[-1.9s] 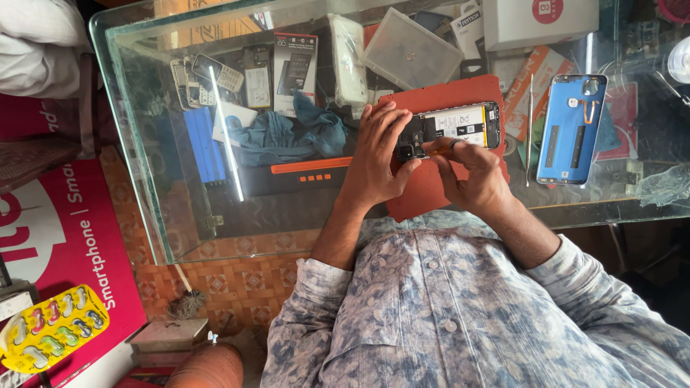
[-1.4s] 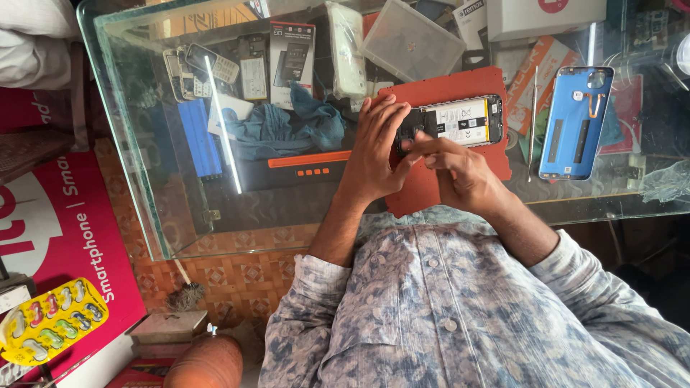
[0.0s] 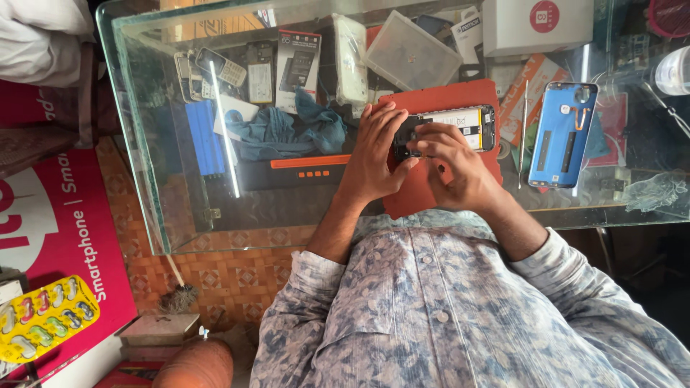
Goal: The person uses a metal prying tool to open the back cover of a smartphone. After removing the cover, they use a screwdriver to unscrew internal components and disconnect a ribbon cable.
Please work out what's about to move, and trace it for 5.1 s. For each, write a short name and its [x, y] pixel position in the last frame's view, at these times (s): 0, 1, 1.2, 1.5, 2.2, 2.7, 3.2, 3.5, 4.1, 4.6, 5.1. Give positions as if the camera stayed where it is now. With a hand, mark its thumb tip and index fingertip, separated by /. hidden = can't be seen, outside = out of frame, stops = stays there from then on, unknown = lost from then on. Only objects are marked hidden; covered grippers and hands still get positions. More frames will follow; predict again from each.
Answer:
orange precision screwdriver: [423, 148] [430, 147] [440, 140] [457, 133] [452, 123] [434, 134] [432, 130] [437, 127] [434, 131] [435, 132] [451, 121]
left hand: [418, 159]/[404, 111] [423, 157]/[408, 110] [422, 157]/[411, 112] [428, 162]/[421, 140] [410, 140]/[407, 141] [410, 140]/[406, 140] [409, 141]/[407, 140] [411, 141]/[408, 140] [411, 142]/[408, 141] [412, 141]/[409, 140] [415, 142]/[413, 141]
right hand: [429, 164]/[426, 143] [434, 162]/[433, 139] [439, 147]/[446, 120] [450, 144]/[468, 113] [443, 136]/[467, 118] [424, 147]/[434, 137] [430, 135]/[439, 122] [430, 135]/[443, 119] [423, 137]/[441, 115] [437, 144]/[449, 123] [450, 130]/[467, 108]

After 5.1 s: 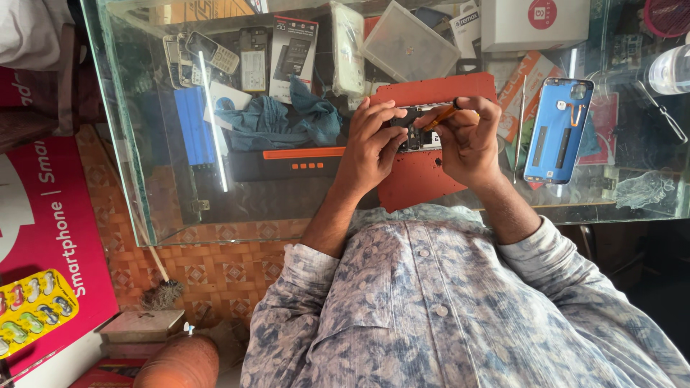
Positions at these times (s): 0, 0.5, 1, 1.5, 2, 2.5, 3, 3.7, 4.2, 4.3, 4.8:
orange precision screwdriver: [441, 116] [443, 109] [442, 105] [429, 116] [430, 113] [425, 119] [439, 103] [442, 103] [444, 104] [447, 102] [446, 92]
right hand: [440, 126]/[458, 104] [437, 121]/[465, 92] [434, 121]/[460, 94] [423, 121]/[429, 111] [421, 123]/[440, 101] [428, 127]/[436, 106] [429, 116]/[452, 90] [437, 114]/[456, 88] [438, 114]/[457, 87] [440, 113]/[463, 86] [435, 105]/[463, 76]

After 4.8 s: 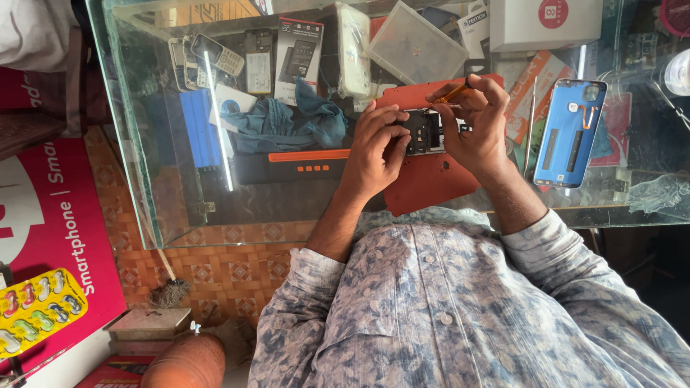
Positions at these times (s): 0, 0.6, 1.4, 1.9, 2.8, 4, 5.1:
orange precision screwdriver: [453, 94] [433, 110] [443, 102] [446, 90] [439, 103] [439, 118] [567, 122]
left hand: [407, 138]/[405, 135] [405, 138]/[404, 135] [390, 126]/[391, 121] [391, 126]/[392, 122] [396, 132]/[397, 127] [397, 129]/[394, 127] [446, 144]/[443, 138]
right hand: [442, 106]/[470, 78] [433, 115]/[439, 99] [435, 112]/[453, 87] [428, 105]/[454, 76] [431, 117]/[466, 77] [427, 123]/[438, 106] [562, 133]/[603, 90]

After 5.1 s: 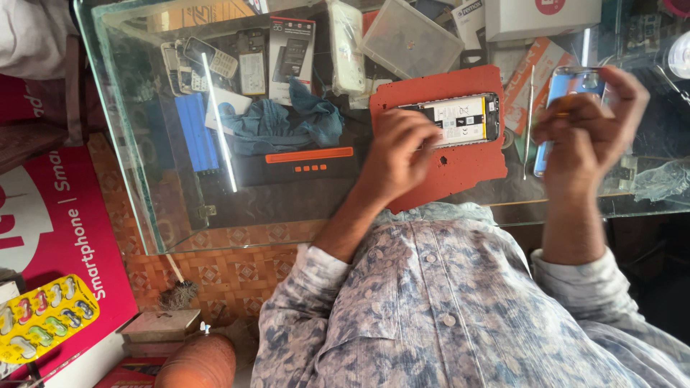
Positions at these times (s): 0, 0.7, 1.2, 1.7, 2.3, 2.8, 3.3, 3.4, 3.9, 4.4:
opened smartphone with exposed battery: [447, 122] [447, 122] [447, 125] [451, 111] [459, 117] [499, 87] [612, 78] [620, 82] [611, 86] [525, 116]
orange precision screwdriver: [568, 112] [678, 115] [510, 111] [499, 142] [471, 153] [572, 105] [688, 128] outside outside [611, 120]
left hand: [442, 140]/[439, 134] [529, 146]/[546, 128] [416, 163]/[406, 106] [428, 162]/[400, 90] [441, 167]/[412, 85] [426, 135]/[424, 123] [438, 129]/[436, 129] [433, 131]/[437, 127] [547, 148]/[563, 138] [452, 129]/[458, 103]
right hand: [563, 124]/[604, 77] [661, 148]/[677, 121] [485, 131]/[510, 91] [493, 135]/[492, 130] [485, 142]/[481, 137] [542, 103]/[546, 111] [658, 110]/[653, 118] [665, 113]/[657, 123] [661, 113]/[659, 126] [582, 119]/[572, 123]

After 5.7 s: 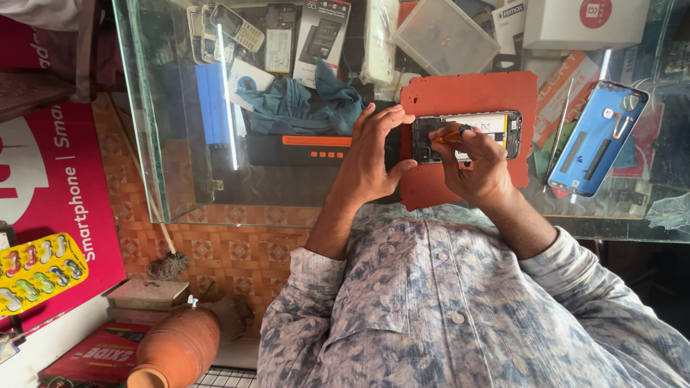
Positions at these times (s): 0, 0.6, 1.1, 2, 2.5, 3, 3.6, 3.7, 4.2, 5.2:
orange precision screwdriver: [451, 136] [435, 141] [431, 144] [439, 132] [505, 118] [663, 129] [482, 127] [459, 126] [438, 147] [430, 140]
right hand: [441, 144]/[465, 132] [420, 153]/[431, 146] [428, 149]/[442, 134] [429, 145]/[449, 121] [493, 130]/[548, 94] [641, 135]/[660, 131] [470, 137]/[517, 113] [450, 136]/[485, 117] [421, 141]/[435, 128] [432, 142]/[419, 118]

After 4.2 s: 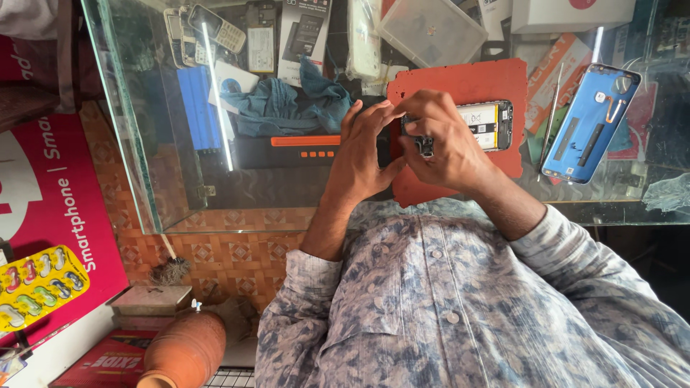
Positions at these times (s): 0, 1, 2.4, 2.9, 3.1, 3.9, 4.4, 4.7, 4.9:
orange precision screwdriver: [424, 141] [417, 134] [417, 113] [411, 118] [422, 110] [460, 129] [416, 148] [410, 148] [415, 131]
right hand: [407, 136]/[418, 123] [419, 136]/[403, 113] [405, 121]/[420, 96] [409, 132]/[425, 105] [421, 118]/[433, 96] [448, 139]/[485, 121] [413, 161]/[413, 150] [413, 151]/[415, 142] [408, 140]/[415, 126]

